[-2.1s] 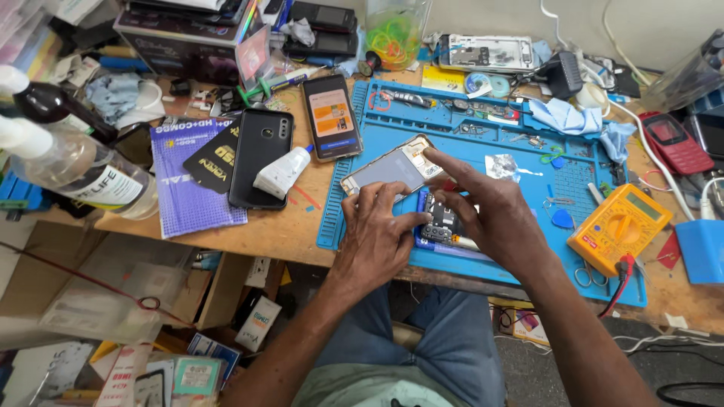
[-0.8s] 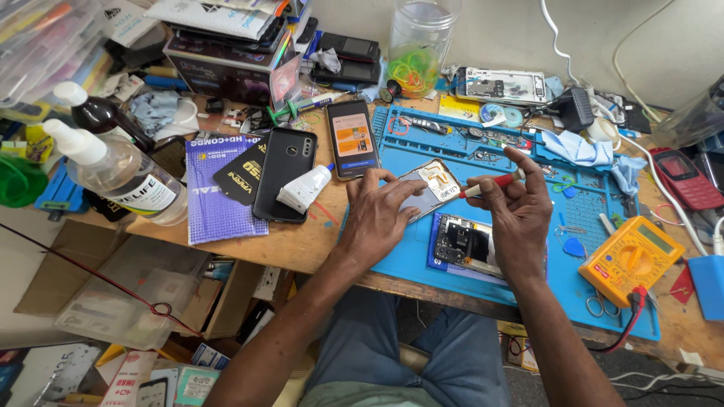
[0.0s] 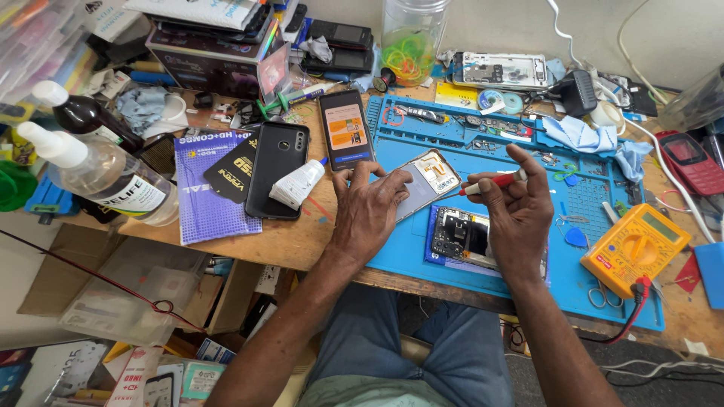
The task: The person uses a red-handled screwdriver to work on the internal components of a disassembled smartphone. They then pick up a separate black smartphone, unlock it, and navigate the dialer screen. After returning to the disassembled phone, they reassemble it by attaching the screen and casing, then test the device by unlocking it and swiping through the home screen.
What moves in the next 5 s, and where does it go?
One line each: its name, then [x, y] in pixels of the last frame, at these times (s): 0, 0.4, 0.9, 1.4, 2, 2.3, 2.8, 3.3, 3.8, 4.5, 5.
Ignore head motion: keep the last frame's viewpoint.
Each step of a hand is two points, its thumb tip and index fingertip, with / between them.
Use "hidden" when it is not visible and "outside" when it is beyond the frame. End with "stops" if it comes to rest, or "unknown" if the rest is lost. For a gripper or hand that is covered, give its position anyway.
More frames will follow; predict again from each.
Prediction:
red-handled screwdriver: [486, 184] [496, 184] [498, 182] [497, 185] [496, 186] [470, 187] [467, 180] [458, 193] [466, 192] [492, 170] [427, 175]
left hand: [407, 192]/[410, 174] [402, 196]/[406, 184] [424, 225]/[439, 211] [425, 233]/[445, 220] [425, 233]/[446, 220] [426, 232]/[445, 220] [445, 267]/[447, 237] [443, 267]/[448, 239] [434, 264]/[448, 239] [361, 227]/[356, 188] [358, 235]/[345, 195]
right hand: [484, 181]/[509, 147] [497, 175]/[524, 146] [493, 172]/[518, 153] [493, 172]/[516, 154] [490, 179]/[515, 156] [467, 198]/[463, 159] [461, 185]/[466, 144] [451, 191]/[448, 155] [451, 183]/[464, 152] [484, 172]/[511, 133] [425, 174]/[438, 143]

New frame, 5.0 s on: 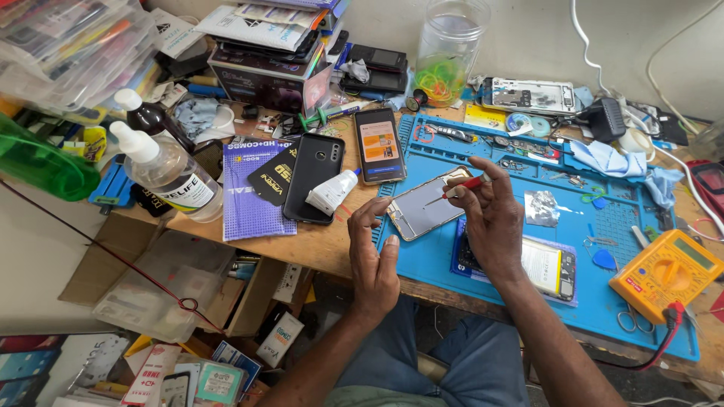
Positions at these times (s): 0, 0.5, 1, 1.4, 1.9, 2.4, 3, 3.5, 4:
red-handled screwdriver: [462, 188] [524, 223] [537, 263] [528, 262] [527, 258] [534, 258] [529, 259] [507, 230] [510, 238]
disassembled smartphone body: [532, 265] [532, 265] [518, 248] [518, 248] [518, 247] [522, 246] [523, 247] [528, 251] [509, 250]
left hand: [394, 239]/[385, 201] [409, 240]/[421, 214] [447, 266]/[464, 252] [447, 266]/[463, 253] [457, 280]/[477, 264] [455, 278]/[475, 262] [453, 274]/[470, 254] [453, 272]/[470, 253] [450, 269]/[470, 245]
right hand: [459, 187]/[473, 158] [522, 222]/[552, 195] [527, 267]/[566, 244] [520, 267]/[555, 243] [517, 264]/[553, 238] [527, 261]/[569, 235] [519, 265]/[554, 239] [489, 242]/[498, 207] [498, 247]/[492, 215]

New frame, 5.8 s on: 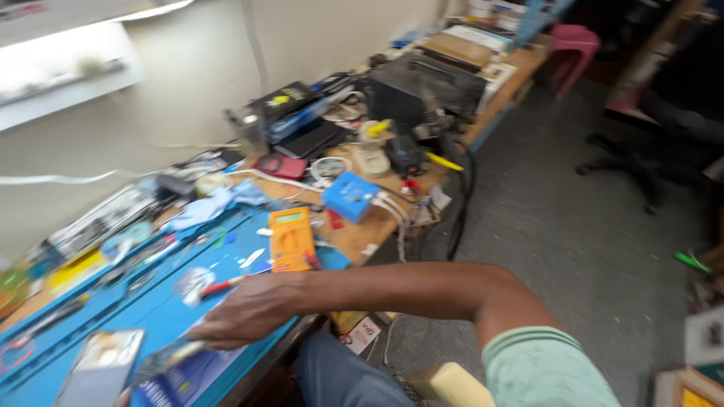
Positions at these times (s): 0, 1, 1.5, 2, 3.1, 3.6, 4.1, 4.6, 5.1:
disassembled smartphone body: [170, 358] [187, 342] [166, 370] [150, 346] [158, 353] [168, 354] [168, 354] [134, 345] [145, 328]
left hand: [164, 390]/[142, 354] [166, 358]/[168, 340] [137, 361]/[155, 350] [72, 373]/[109, 344] [162, 366]/[167, 326] [173, 362]/[185, 331] [181, 355]/[183, 341] [164, 367]/[147, 319] [177, 353]/[150, 308]
right hand: [216, 353]/[198, 335] [223, 326]/[206, 326] [230, 335]/[215, 330] [195, 368]/[193, 329] [190, 326]/[158, 324] [204, 335]/[160, 336] [190, 344]/[146, 351] [212, 310]/[203, 294] [202, 312]/[200, 302]

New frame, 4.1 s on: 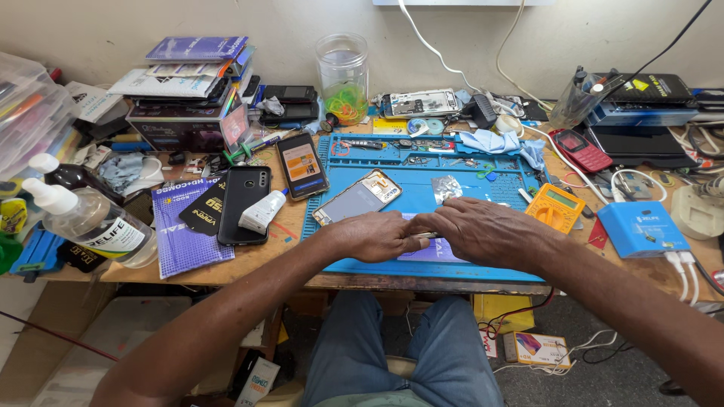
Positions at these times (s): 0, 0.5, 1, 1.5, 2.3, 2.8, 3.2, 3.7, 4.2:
disassembled smartphone body: [424, 235] [416, 212] [424, 207] [408, 195] [433, 232] [425, 232] [424, 234] [419, 239] [419, 239]
pale blue phone back cover: [356, 200] [356, 200] [356, 200] [356, 200] [356, 200] [356, 200] [356, 200] [362, 193] [373, 188]
small white SIM tray: hidden hidden [448, 227] hidden hidden [475, 195] stops
left hand: [431, 242]/[425, 234] [421, 241]/[431, 202] [423, 239]/[436, 196] [413, 225]/[418, 186] [437, 262]/[425, 212] [409, 261]/[401, 205] [418, 262]/[411, 207] [367, 221]/[346, 171] [363, 187]/[368, 171]
right hand: [445, 240]/[418, 222] [470, 231]/[471, 214] [452, 226]/[453, 218] [461, 230]/[461, 217] [483, 195]/[483, 189] [477, 229]/[474, 216] [486, 244]/[488, 232] [486, 250]/[490, 238] [478, 236]/[479, 220]

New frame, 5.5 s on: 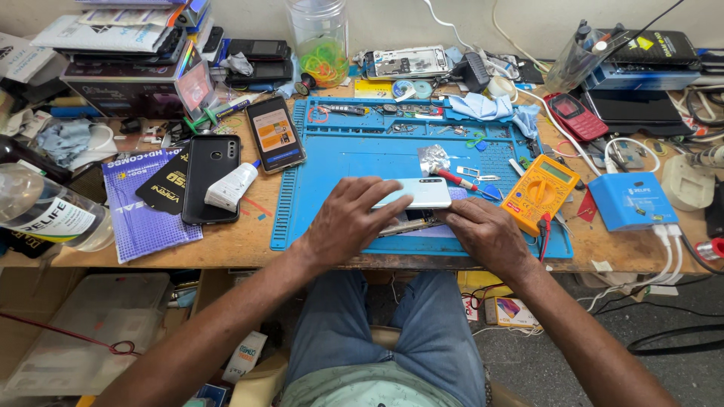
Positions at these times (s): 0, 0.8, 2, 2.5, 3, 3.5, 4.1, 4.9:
disassembled smartphone body: [407, 223] [399, 215] [398, 214] [399, 213] [398, 213] [399, 211] [399, 211] [423, 219]
left hand: [390, 223]/[406, 201] [416, 256]/[418, 219] [419, 251]/[419, 216] [421, 252]/[426, 222] [421, 250]/[424, 213] [421, 250]/[426, 219] [421, 251]/[428, 221] [407, 250]/[418, 212]
right hand: [451, 223]/[441, 213] [447, 221]/[439, 212] [447, 221]/[439, 213] [446, 221]/[438, 215] [446, 222]/[440, 214] [447, 221]/[438, 212] [448, 220]/[438, 213] [465, 222]/[460, 210]

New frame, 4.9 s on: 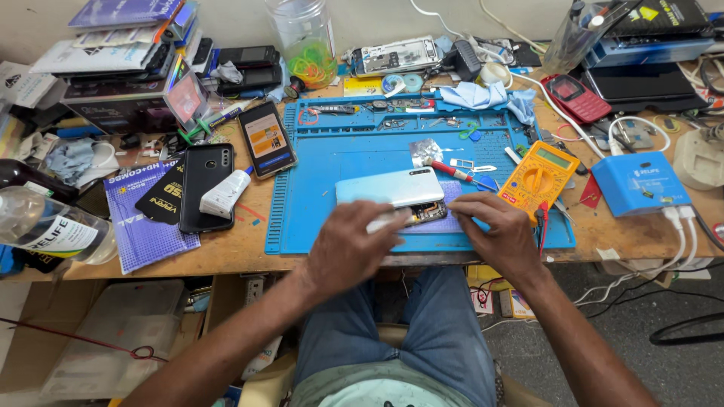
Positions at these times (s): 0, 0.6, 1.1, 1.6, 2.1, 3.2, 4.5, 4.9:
disassembled smartphone body: [413, 215] [397, 223] [402, 227] [417, 222] [406, 230] [356, 226] [379, 209] [376, 214]
pale blue phone back cover: [390, 190] [392, 195] [399, 206] [417, 205] [406, 226] [370, 219] stops
left hand: [399, 246]/[408, 208] [386, 225]/[384, 165] [387, 242]/[387, 180] [401, 244]/[388, 172] [359, 205]/[399, 191] [329, 213]/[366, 184] [343, 202]/[385, 190] [348, 201]/[360, 178]
right hand: [458, 215]/[451, 204] [465, 212]/[463, 200] [466, 211]/[465, 200] [451, 247]/[477, 212] [422, 205]/[423, 175] [375, 263]/[381, 218] [392, 250]/[406, 211] [398, 245]/[408, 208]

